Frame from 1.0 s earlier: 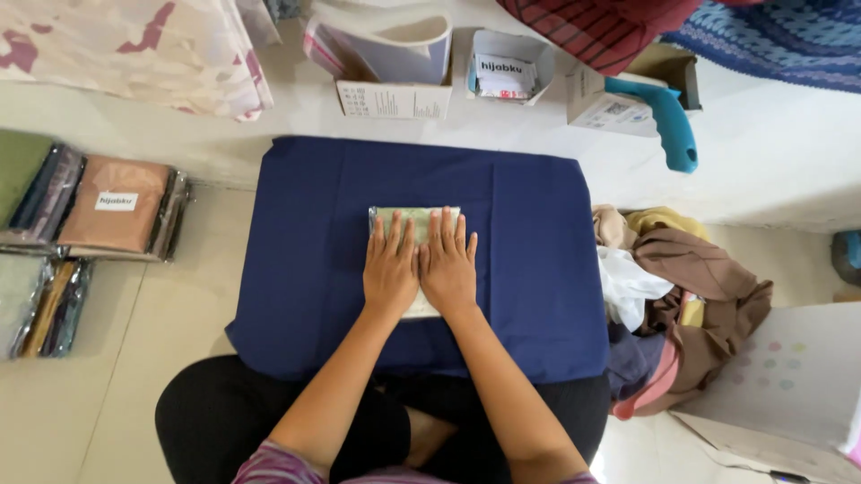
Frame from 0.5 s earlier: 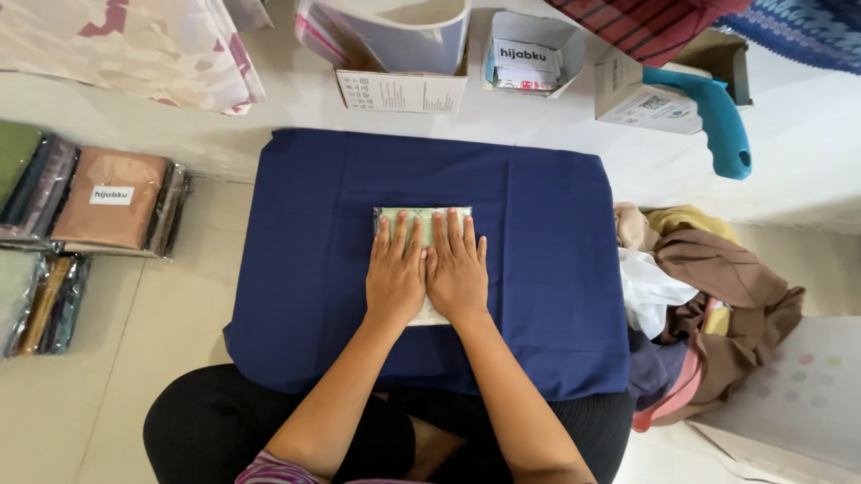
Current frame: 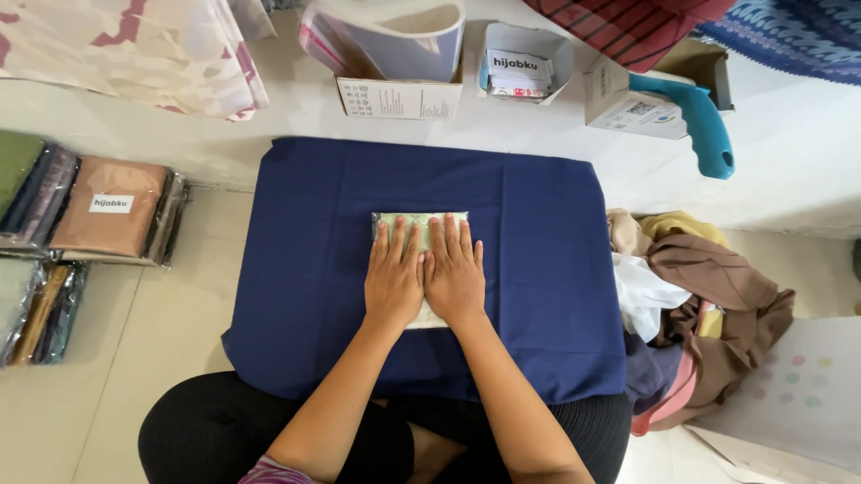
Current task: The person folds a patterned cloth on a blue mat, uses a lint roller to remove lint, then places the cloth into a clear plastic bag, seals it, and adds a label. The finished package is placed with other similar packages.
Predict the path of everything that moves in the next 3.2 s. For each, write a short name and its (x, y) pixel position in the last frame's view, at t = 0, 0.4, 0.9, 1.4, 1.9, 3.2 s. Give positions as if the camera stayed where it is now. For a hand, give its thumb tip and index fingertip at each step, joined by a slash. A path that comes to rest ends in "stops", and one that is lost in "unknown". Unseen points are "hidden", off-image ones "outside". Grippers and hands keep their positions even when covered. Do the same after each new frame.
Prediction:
packaged pale green patterned cloth: (421, 269) (421, 273) (423, 276) (440, 265) (412, 263) (58, 211)
left hand: (423, 256)/(417, 226) (422, 253)/(414, 225) (405, 247)/(398, 219) (420, 238)/(411, 187) (396, 243)/(390, 234) (36, 215)/(49, 198)
right hand: (426, 255)/(432, 222) (429, 256)/(437, 222) (460, 255)/(483, 218) (455, 262)/(466, 248) (438, 253)/(441, 241) (312, 240)/(306, 228)

